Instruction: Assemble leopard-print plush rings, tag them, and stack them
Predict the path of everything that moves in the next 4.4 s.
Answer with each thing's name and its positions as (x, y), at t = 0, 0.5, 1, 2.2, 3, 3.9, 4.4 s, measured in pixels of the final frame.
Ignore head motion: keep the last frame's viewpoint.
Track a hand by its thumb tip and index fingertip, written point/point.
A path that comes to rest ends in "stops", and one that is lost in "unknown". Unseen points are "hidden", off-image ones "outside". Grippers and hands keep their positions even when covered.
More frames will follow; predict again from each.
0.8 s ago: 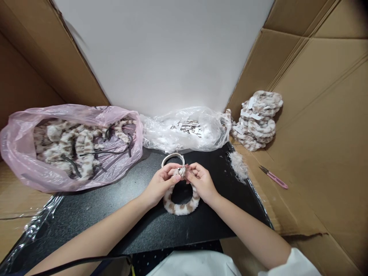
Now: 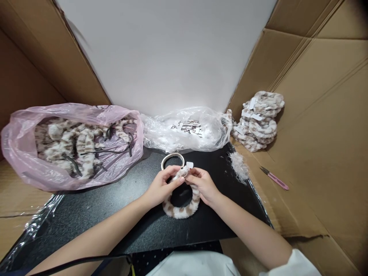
leopard-print plush ring: (181, 196) (178, 191) (183, 191) (192, 193) (193, 199) stops
left hand: (185, 179)/(187, 171) (175, 170)/(178, 170) (167, 167)/(166, 173) (183, 179)/(187, 176) (185, 182)/(181, 186) (172, 171)/(172, 174) (177, 176)/(177, 177)

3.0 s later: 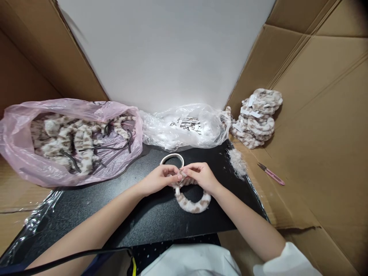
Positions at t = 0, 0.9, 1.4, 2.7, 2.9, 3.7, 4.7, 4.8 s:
white tape roll: (172, 163) (175, 159) (175, 159) (172, 157) (176, 160) (174, 160) (158, 159) (156, 161)
left hand: (184, 177)/(181, 181) (172, 167)/(171, 170) (176, 172)/(176, 173) (174, 167)/(173, 169) (177, 172)/(178, 173) (177, 173)/(177, 173) (165, 164)/(168, 166) (167, 165)/(165, 167)
right hand: (182, 171)/(180, 171) (187, 168)/(186, 164) (185, 164)/(187, 167) (205, 153)/(204, 154) (184, 168)/(187, 165) (187, 164)/(188, 169) (178, 161)/(182, 167) (181, 163)/(186, 170)

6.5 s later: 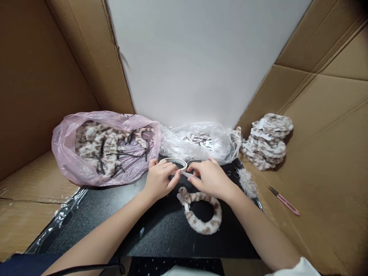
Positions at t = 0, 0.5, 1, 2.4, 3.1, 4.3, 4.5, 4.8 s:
leopard-print plush ring: (202, 212) (202, 212) (202, 212) (202, 216) (203, 211) (203, 204) stops
white tape roll: (173, 166) (171, 168) (167, 161) (162, 171) stops
white tape strip: (187, 175) (182, 170) (204, 183) (209, 170) (214, 173) (218, 169) (224, 184) (199, 191)
left hand: (178, 169)/(174, 177) (178, 167)/(168, 178) (173, 163)/(162, 172) (199, 203)/(192, 203) (203, 196)/(192, 198) (201, 190)/(191, 189) (202, 189)/(193, 187) (202, 188)/(194, 187)
right hand: (188, 177)/(187, 174) (183, 173)/(186, 176) (197, 181)/(203, 186) (197, 194)/(213, 167) (206, 189)/(218, 170) (209, 185)/(218, 167) (230, 187)/(219, 195) (197, 194)/(199, 202)

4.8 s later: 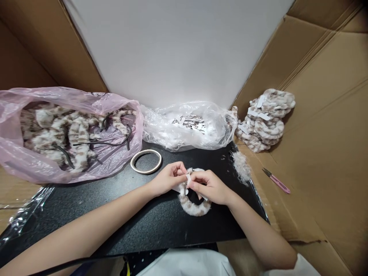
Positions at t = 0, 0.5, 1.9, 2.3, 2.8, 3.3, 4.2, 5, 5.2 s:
leopard-print plush ring: (195, 193) (194, 188) (191, 182) (197, 194) (196, 195) (197, 196) (197, 200) (191, 199) (189, 196)
white tape strip: (189, 181) (188, 177) (190, 181) (190, 174) (190, 166) (192, 169) (192, 173) (190, 176) (188, 179)
left hand: (193, 177)/(184, 176) (191, 174)/(185, 174) (190, 173)/(186, 175) (191, 183)/(193, 184) (191, 179)/(190, 178) (190, 182)/(192, 180) (190, 183)/(193, 186) (188, 179)/(188, 177) (186, 178)/(182, 188)
right hand: (186, 185)/(190, 192) (188, 174)/(191, 186) (202, 161)/(202, 162) (187, 173)/(187, 173) (188, 173)/(193, 164) (189, 172)/(194, 165) (189, 172)/(197, 164) (186, 181)/(194, 174) (185, 183)/(190, 180)

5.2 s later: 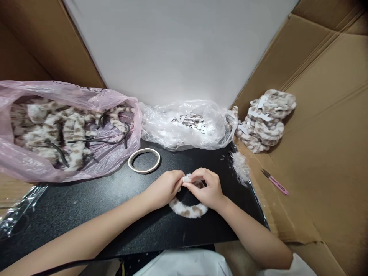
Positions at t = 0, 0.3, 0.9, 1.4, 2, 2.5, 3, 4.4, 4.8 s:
leopard-print plush ring: (188, 198) (180, 196) (184, 197) (181, 198) (181, 191) (188, 193) (190, 196) (185, 193) (184, 193)
white tape strip: (187, 179) (180, 179) (183, 182) (182, 179) (182, 173) hidden hidden (186, 180) (185, 180)
left hand: (185, 179)/(180, 188) (181, 176)/(178, 186) (184, 177)/(181, 187) (184, 180)/(182, 186) (181, 175)/(184, 179) (182, 181)/(195, 174) (185, 184)/(190, 186) (185, 181)/(180, 183) (185, 180)/(181, 181)
right hand: (184, 184)/(189, 181) (184, 187)/(187, 186) (186, 185)/(185, 189) (187, 181)/(186, 184) (186, 189)/(189, 184) (188, 178)/(191, 169) (187, 177)/(196, 165) (188, 183)/(192, 185) (187, 182)/(188, 186)

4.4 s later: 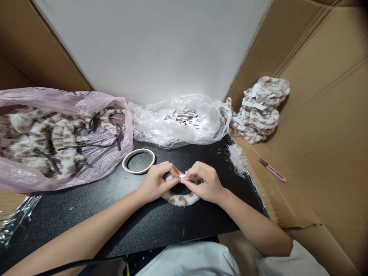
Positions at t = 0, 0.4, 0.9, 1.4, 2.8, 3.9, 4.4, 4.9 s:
leopard-print plush ring: (181, 189) (181, 190) (180, 194) (181, 195) (184, 179) (268, 91) hidden hidden
leopard-print plush ring with white label: hidden hidden hidden hidden hidden hidden (277, 74) (195, 204)
left hand: (181, 178)/(177, 180) (181, 177)/(177, 178) (181, 178)/(176, 177) (182, 181)/(179, 182) (175, 165)/(168, 178) (175, 165)/(171, 175) (178, 169)/(172, 174) (195, 186)/(192, 177)
right hand: (184, 180)/(188, 181) (183, 178)/(184, 183) (182, 181)/(183, 180) (184, 184)/(183, 180) (192, 161)/(193, 172) (265, 96)/(266, 91) (288, 68)/(279, 69) (196, 189)/(194, 181)

